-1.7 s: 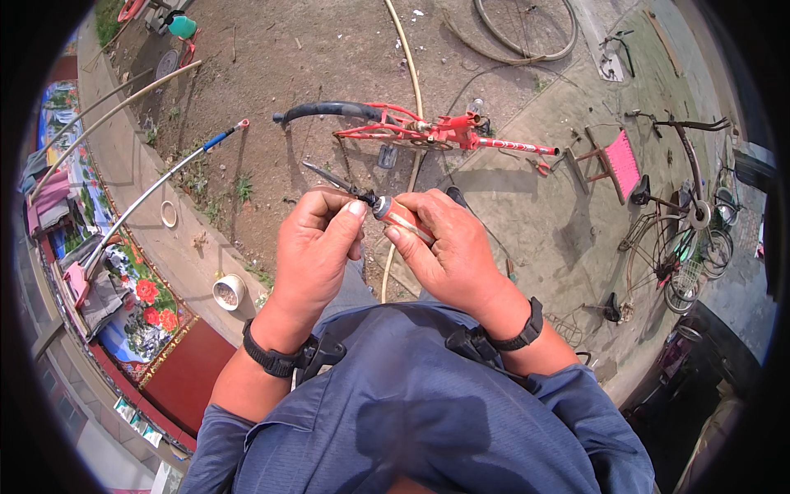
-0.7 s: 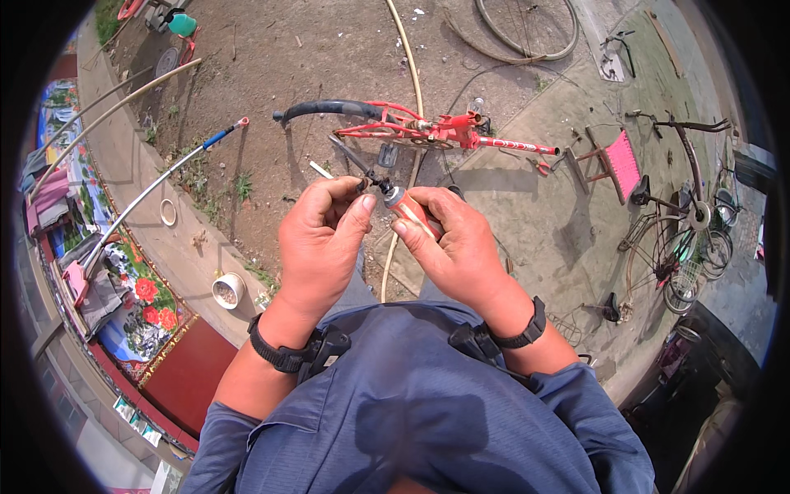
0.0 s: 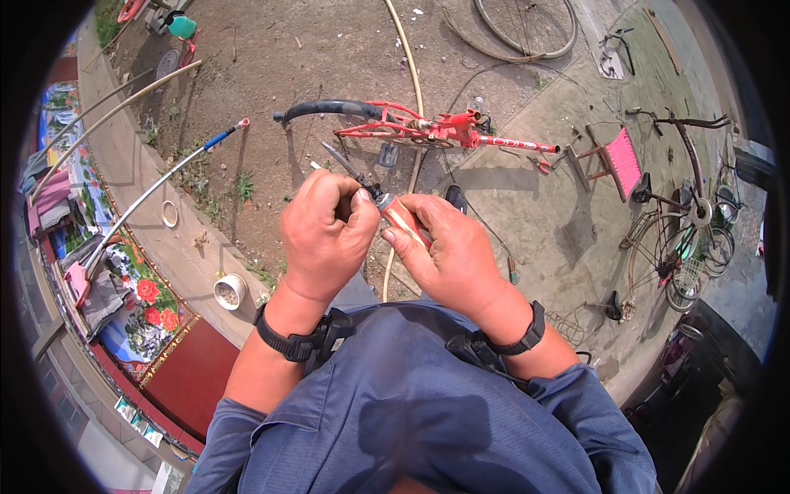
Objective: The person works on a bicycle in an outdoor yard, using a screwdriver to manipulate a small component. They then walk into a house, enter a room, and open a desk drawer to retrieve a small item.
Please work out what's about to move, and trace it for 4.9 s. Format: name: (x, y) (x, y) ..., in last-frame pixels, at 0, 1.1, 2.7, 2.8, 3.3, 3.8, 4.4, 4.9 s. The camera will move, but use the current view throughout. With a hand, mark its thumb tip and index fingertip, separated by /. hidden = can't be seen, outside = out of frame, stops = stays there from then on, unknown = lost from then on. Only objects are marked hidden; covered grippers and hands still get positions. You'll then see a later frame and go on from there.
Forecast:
screwdriver with stars-and-stripes handle: (388, 205) (390, 203) (417, 212) (420, 213) (428, 227) (412, 234) (394, 232) (397, 231)
strip of black tape: (374, 191) (378, 185) (403, 189) (406, 191) (413, 204) (396, 211) (381, 212) (388, 216)
left hand: (361, 195)/(354, 196) (370, 190)/(363, 185) (330, 205)/(327, 213) (328, 206)/(325, 217) (370, 208)/(370, 199) (378, 202)/(373, 201) (367, 221)/(355, 218) (376, 210)/(362, 208)
right hand: (391, 235)/(400, 207) (392, 229)/(395, 210) (443, 218)/(408, 234) (450, 219)/(407, 239) (461, 230)/(409, 258) (444, 236)/(400, 259) (407, 245)/(383, 243) (408, 249)/(390, 246)

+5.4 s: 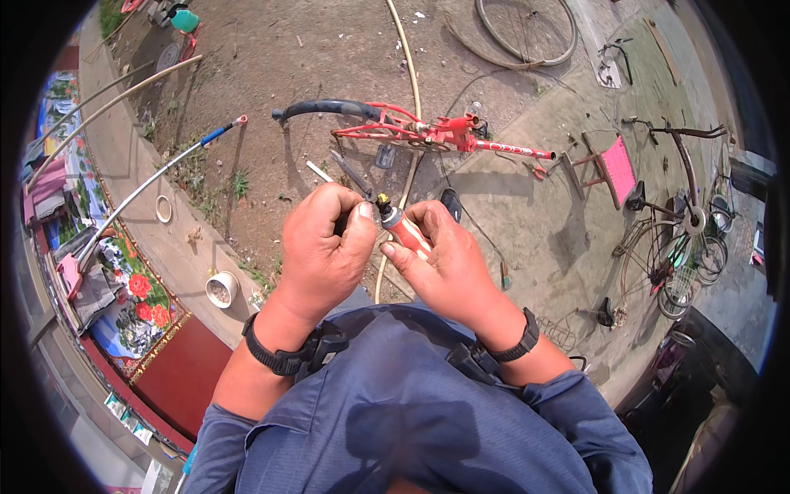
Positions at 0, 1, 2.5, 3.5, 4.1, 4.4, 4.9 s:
screwdriver with stars-and-stripes handle: (393, 220) (421, 199) (333, 219) (323, 240) (319, 236) (321, 233) (340, 218)
small brass component: (383, 199) (420, 175) (322, 198) hidden (293, 229) (293, 230) (290, 239)
strip of black tape: (384, 209) (419, 184) (325, 208) (306, 234) (309, 224) (311, 221) (332, 204)
left hand: (366, 208)/(357, 214) (273, 205)/(278, 202) (255, 238)/(261, 229) (285, 235)/(298, 226) (275, 233)/(290, 214) (275, 236)/(288, 215) (273, 241)/(282, 224)
right hand: (394, 243)/(404, 221) (421, 222)/(413, 215) (347, 225)/(333, 225) (337, 271)/(334, 231) (334, 261)/(321, 237) (340, 256)/(320, 233) (357, 235)/(335, 220)

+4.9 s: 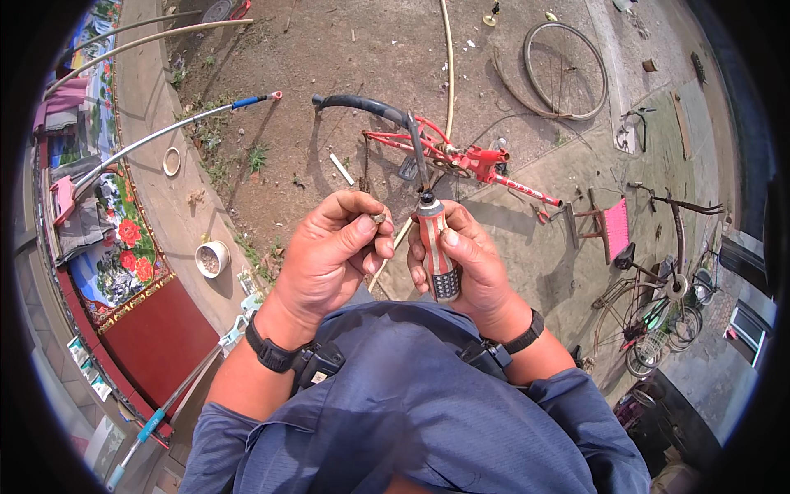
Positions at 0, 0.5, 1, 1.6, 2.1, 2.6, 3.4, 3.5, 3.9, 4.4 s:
screwdriver with stars-and-stripes handle: (430, 212) (448, 195) (446, 197) (446, 196) (448, 193) (441, 199) (433, 204) (426, 210) (416, 218) (405, 224)
small brass component: (379, 219) (393, 236) (397, 241) (396, 242) (391, 237) (393, 239) hidden hidden hidden hidden
strip of black tape: (426, 198) (451, 178) (448, 180) (448, 178) (451, 177) (442, 182) (430, 187) (421, 195) (407, 206) (394, 213)
left hand: (362, 217)/(374, 203) (380, 237)/(383, 225) (388, 249)/(390, 237) (387, 246)/(391, 234) (375, 232)/(382, 225) (384, 237)/(386, 232) (367, 225)/(375, 208) (372, 221)/(381, 204) (394, 215)/(396, 203) (382, 216)/(385, 214)
right hand: (449, 230)/(418, 213) (412, 239)/(417, 210) (412, 242)/(417, 216) (412, 238)/(419, 213) (410, 236)/(422, 204) (402, 249)/(414, 207) (411, 235)/(413, 211) (408, 239)/(411, 218) (407, 243)/(413, 217) (400, 245)/(409, 219)

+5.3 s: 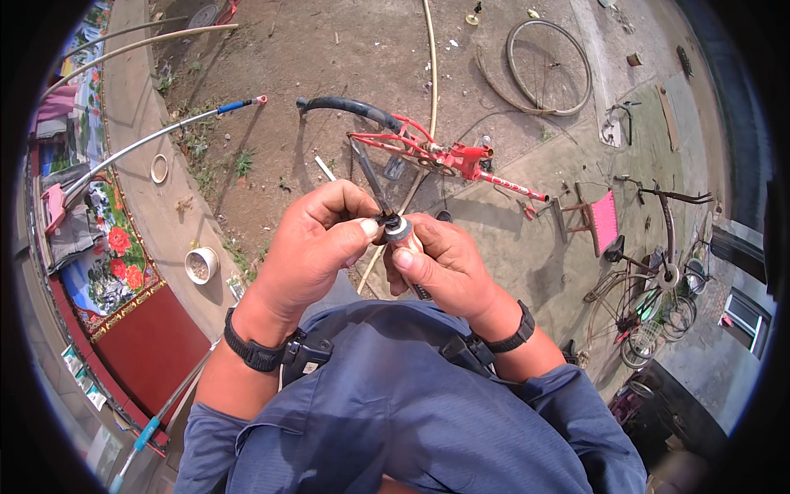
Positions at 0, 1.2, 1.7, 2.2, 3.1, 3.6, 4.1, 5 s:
screwdriver with stars-and-stripes handle: (399, 231) (459, 177) (428, 214) (421, 217) (423, 204) (424, 209) (413, 211) (393, 221)
strip of black tape: (389, 219) (460, 159) (425, 195) (414, 197) (416, 186) (417, 191) (405, 194) (383, 207)
left hand: (363, 223)/(371, 216) (377, 240)/(380, 243) (376, 202)/(379, 197) (393, 209)/(398, 201) (390, 194)/(392, 194) (398, 201)/(399, 199) (391, 210)/(388, 197) (367, 225)/(371, 207)
right hand: (396, 254)/(381, 242) (424, 209)/(421, 182) (452, 210)/(394, 247) (441, 213)/(389, 254) (438, 205)/(405, 232) (447, 203)/(399, 242) (430, 206)/(397, 236) (403, 215)/(388, 252)

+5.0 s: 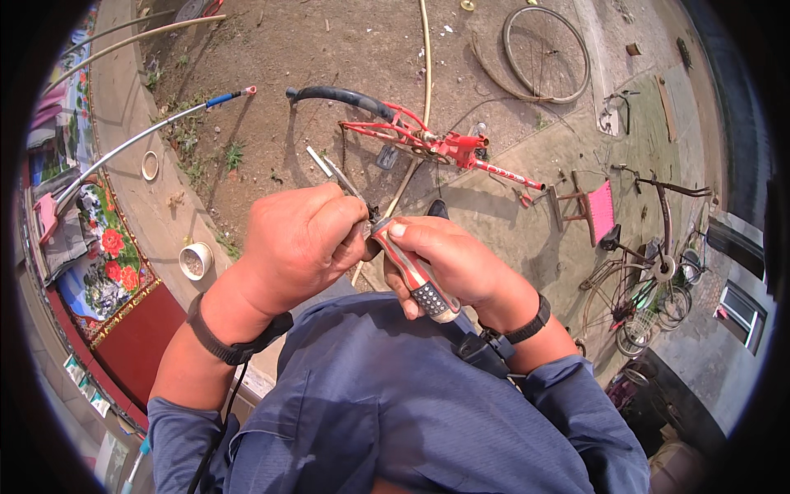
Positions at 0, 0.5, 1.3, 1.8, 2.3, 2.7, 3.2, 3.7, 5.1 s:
screwdriver with stars-and-stripes handle: (384, 230) (383, 236) (381, 220) (374, 226) (381, 223) (382, 233) (390, 224) (379, 233) (398, 202)
strip of black tape: (373, 215) (373, 211) (373, 206) (363, 216) (366, 218) (362, 228) (362, 224) (363, 222) (386, 188)
left hand: (357, 234)/(360, 217) (364, 245)/(361, 229) (341, 224)/(346, 218) (353, 221)/(357, 221) (355, 237)/(356, 231) (346, 243)/(346, 237) (338, 242)/(339, 237) (350, 229)/(352, 221) (285, 215)/(276, 220)
right hand: (394, 223)/(379, 261) (392, 229)/(381, 268) (380, 240)/(383, 224) (373, 253)/(383, 222) (369, 246)/(390, 217) (372, 266)/(376, 244) (369, 251)/(385, 227) (384, 254)/(385, 245) (387, 233)/(417, 204)

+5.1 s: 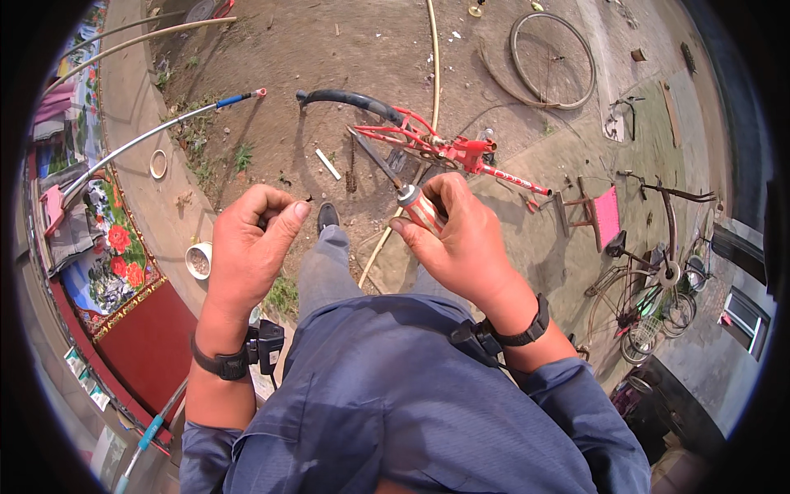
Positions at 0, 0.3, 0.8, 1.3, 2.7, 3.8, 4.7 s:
screwdriver with stars-and-stripes handle: (410, 198) (406, 202) (391, 211) (399, 215) (412, 226) (402, 202) (420, 185)
small brass component: hidden hidden hidden hidden hidden (372, 235) (385, 220)
strip of black tape: (399, 184) (392, 195) (377, 201) (302, 180) hidden hidden hidden
left hand: (299, 208)/(289, 214) (385, 206)/(380, 202) (365, 202)/(366, 202) (294, 190)/(299, 185) (289, 195)/(299, 179) (367, 247)/(363, 212) (343, 222)/(343, 213)
right hand: (399, 228)/(429, 200) (404, 221)/(433, 198) (386, 241)/(410, 211) (405, 239)/(391, 236) (415, 237)/(398, 248) (380, 239)/(376, 218) (393, 214)/(387, 214)

